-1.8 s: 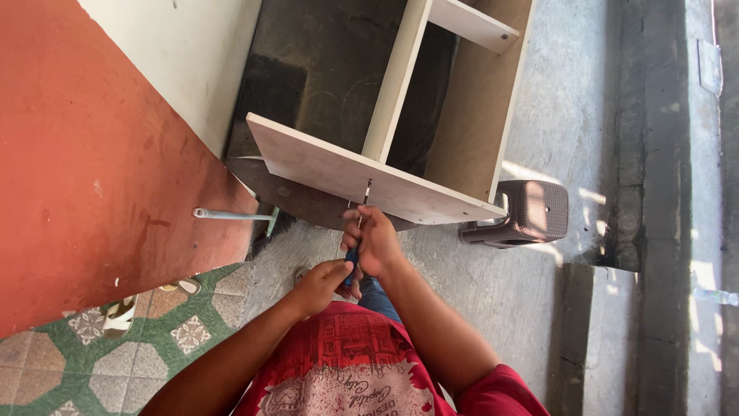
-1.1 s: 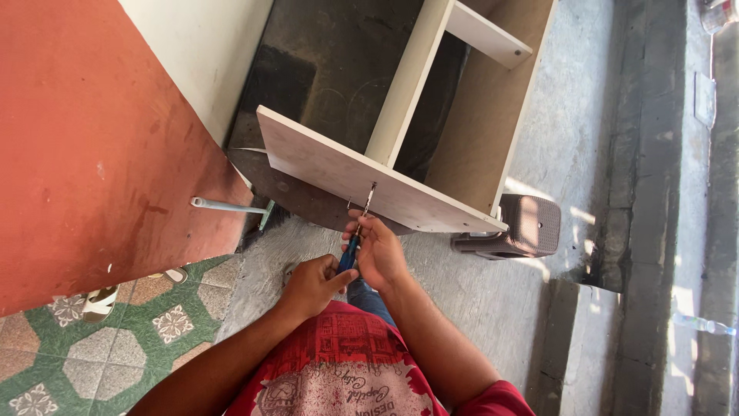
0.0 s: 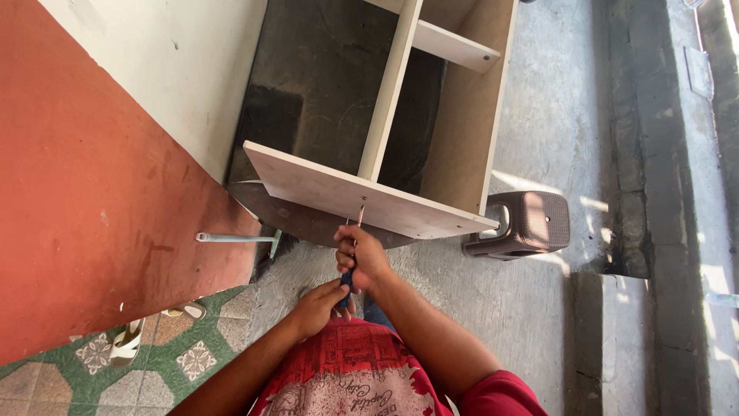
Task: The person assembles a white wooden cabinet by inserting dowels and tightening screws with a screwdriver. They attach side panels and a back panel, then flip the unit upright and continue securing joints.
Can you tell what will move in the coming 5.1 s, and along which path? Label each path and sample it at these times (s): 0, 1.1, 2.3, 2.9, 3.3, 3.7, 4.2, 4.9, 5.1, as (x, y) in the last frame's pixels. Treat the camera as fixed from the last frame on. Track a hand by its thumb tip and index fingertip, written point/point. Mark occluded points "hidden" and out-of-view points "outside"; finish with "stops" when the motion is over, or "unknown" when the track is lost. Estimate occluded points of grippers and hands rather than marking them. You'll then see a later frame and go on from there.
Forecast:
blue-handled screwdriver: (350, 266) (351, 256) (353, 263) (356, 272) (354, 257) (355, 260) (351, 264) (345, 259) (336, 276)
left hand: (343, 287)/(355, 294) (352, 291)/(339, 297) (353, 295)/(353, 308) (355, 293)/(364, 309) (351, 285)/(349, 307) (347, 274)/(355, 294) (344, 272)/(352, 290) (333, 266)/(347, 281) (324, 284)/(336, 298)
right hand: (343, 228)/(341, 239) (355, 233)/(348, 235) (352, 225)/(346, 233) (355, 224)/(347, 235) (353, 232)/(347, 230) (357, 216)/(350, 229) (356, 212)/(348, 232) (414, 249)/(409, 238) (440, 227)/(438, 217)

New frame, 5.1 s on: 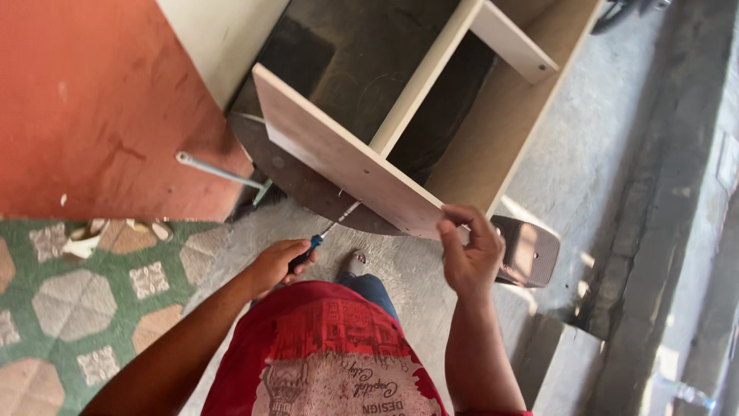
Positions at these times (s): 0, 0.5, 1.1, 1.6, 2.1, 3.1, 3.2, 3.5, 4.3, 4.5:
left hand: (303, 241)/(311, 259) (305, 246)/(303, 257) (311, 241)/(308, 249) (312, 243)/(309, 251) (313, 242)/(311, 249) (316, 243)/(314, 254) (316, 243)/(315, 255) (312, 243)/(324, 256) (324, 245)/(318, 247) (318, 240)/(323, 247)
right hand: (444, 220)/(445, 209) (405, 194)/(416, 190) (405, 191)/(418, 185) (405, 191)/(417, 188) (405, 188)/(416, 187) (405, 188)/(417, 187) (405, 188)/(417, 187) (407, 187)/(418, 186) (408, 189)/(419, 186) (413, 189)/(424, 182)

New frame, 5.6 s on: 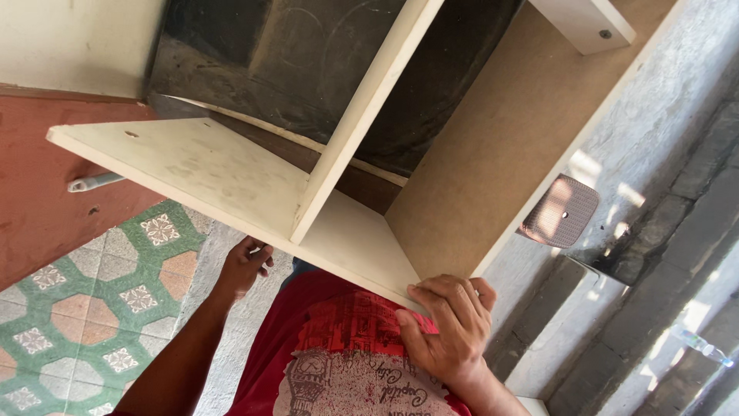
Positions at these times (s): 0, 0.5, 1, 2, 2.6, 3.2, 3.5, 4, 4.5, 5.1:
blue-handled screwdriver: (255, 247) (264, 254) (272, 257) (288, 246) (288, 246) (285, 243) (288, 242) (282, 245) stops
left hand: (269, 248)/(272, 249) (278, 254)/(279, 247) (282, 253)/(290, 263) (279, 249)/(284, 251) (292, 251)/(291, 259) (286, 244)/(286, 256) (291, 251)/(283, 243) (288, 250)/(285, 251) (285, 246)/(283, 242) (288, 244)/(287, 248)
right hand: (400, 306)/(415, 292) (410, 306)/(423, 296) (428, 305)/(438, 300) (439, 272)/(442, 247) (371, 206)/(352, 187) (369, 175)/(350, 169) (373, 184)/(355, 160) (430, 178)/(430, 178) (415, 171)/(414, 168) (407, 172)/(408, 170)

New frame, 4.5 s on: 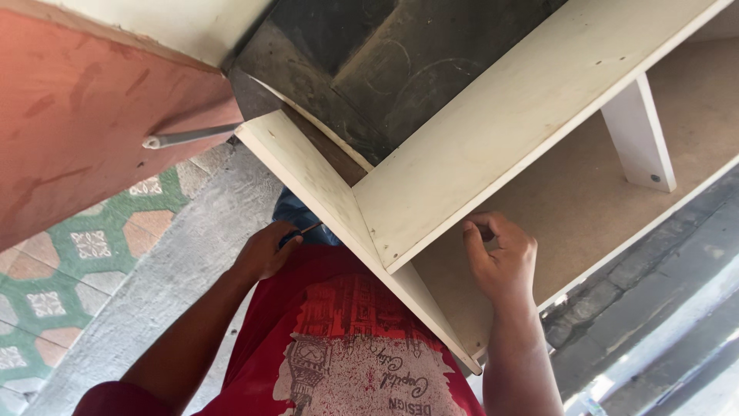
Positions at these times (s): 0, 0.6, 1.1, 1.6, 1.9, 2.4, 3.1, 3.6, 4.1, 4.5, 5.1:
blue-handled screwdriver: (296, 235) (291, 236) (296, 234) (300, 235) (303, 233) (304, 231) (306, 241) (303, 238) (292, 237) (277, 230) (270, 231)
left hand: (298, 238)/(294, 232) (300, 236)/(295, 238) (301, 235)/(298, 235) (302, 236)/(300, 237) (301, 234)/(301, 237) (303, 234)/(300, 238) (302, 243)/(301, 253) (299, 237)/(300, 247) (298, 239)/(292, 241) (291, 227)/(289, 238) (290, 234)/(285, 226)
right hand: (470, 222)/(469, 219) (462, 221)/(462, 219) (462, 222)/(463, 223) (460, 222)/(462, 222) (460, 223)/(462, 223) (457, 288)/(457, 273) (334, 243)/(329, 238) (342, 229)/(330, 228) (358, 244)/(344, 239) (399, 340)/(365, 325) (371, 190)/(370, 179)

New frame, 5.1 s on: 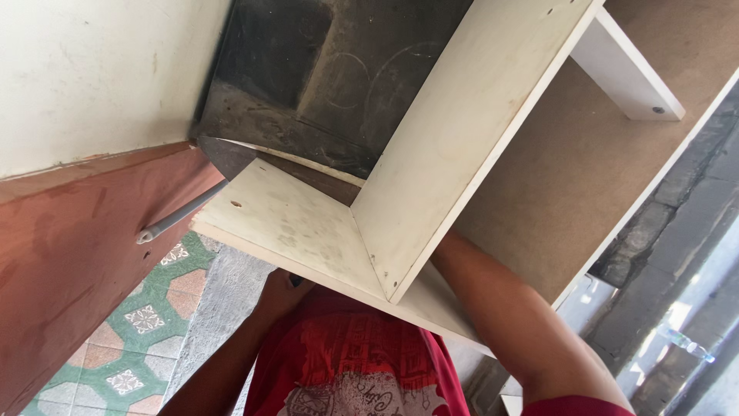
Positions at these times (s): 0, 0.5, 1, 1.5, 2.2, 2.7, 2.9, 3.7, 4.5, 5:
blue-handled screwdriver: (296, 280) (301, 277) (306, 274) (311, 272) (310, 269) (309, 267) (308, 266) (304, 270) (320, 247) (301, 253)
left hand: (314, 277)/(308, 269) (307, 279)/(308, 269) (305, 275)/(310, 282) (314, 272)/(315, 273) (320, 270)/(323, 274) (318, 265)/(322, 266) (321, 267)/(317, 261) (318, 269)/(319, 262) (312, 256)/(315, 256) (281, 263)/(297, 268)
right hand: (378, 220)/(375, 206) (377, 218)/(375, 208) (375, 220)/(374, 211) (372, 214)/(372, 207) (374, 212)/(374, 208) (375, 215)/(376, 213) (375, 215)/(377, 214) (402, 221)/(406, 223) (320, 244)/(326, 250) (318, 229)/(318, 240)

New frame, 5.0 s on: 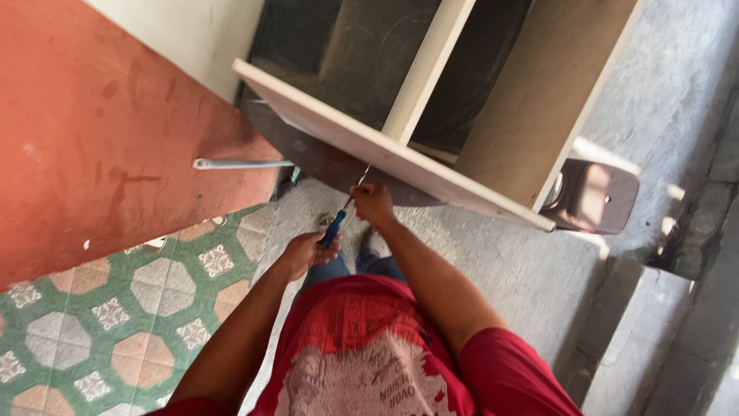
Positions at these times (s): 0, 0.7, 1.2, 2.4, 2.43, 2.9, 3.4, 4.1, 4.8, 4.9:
blue-handled screwdriver: (339, 217) (333, 222) (334, 223) (330, 218) (331, 218) (334, 220) (324, 235) (341, 216) (345, 219) (342, 225)
left hand: (323, 230)/(338, 236) (329, 232)/(335, 233) (336, 242)/(326, 235) (332, 234)/(327, 236) (332, 234)/(327, 237) (319, 222)/(335, 238) (329, 225)/(327, 227) (342, 225)/(338, 235) (331, 223)/(342, 249) (331, 228)/(342, 253)
right hand: (352, 188)/(354, 201) (331, 214)/(336, 226) (329, 213)/(337, 224) (329, 212)/(336, 226) (329, 212)/(337, 227) (333, 210)/(338, 224) (335, 212)/(342, 219) (343, 193)/(341, 195) (342, 189)/(342, 200) (344, 184)/(348, 199)

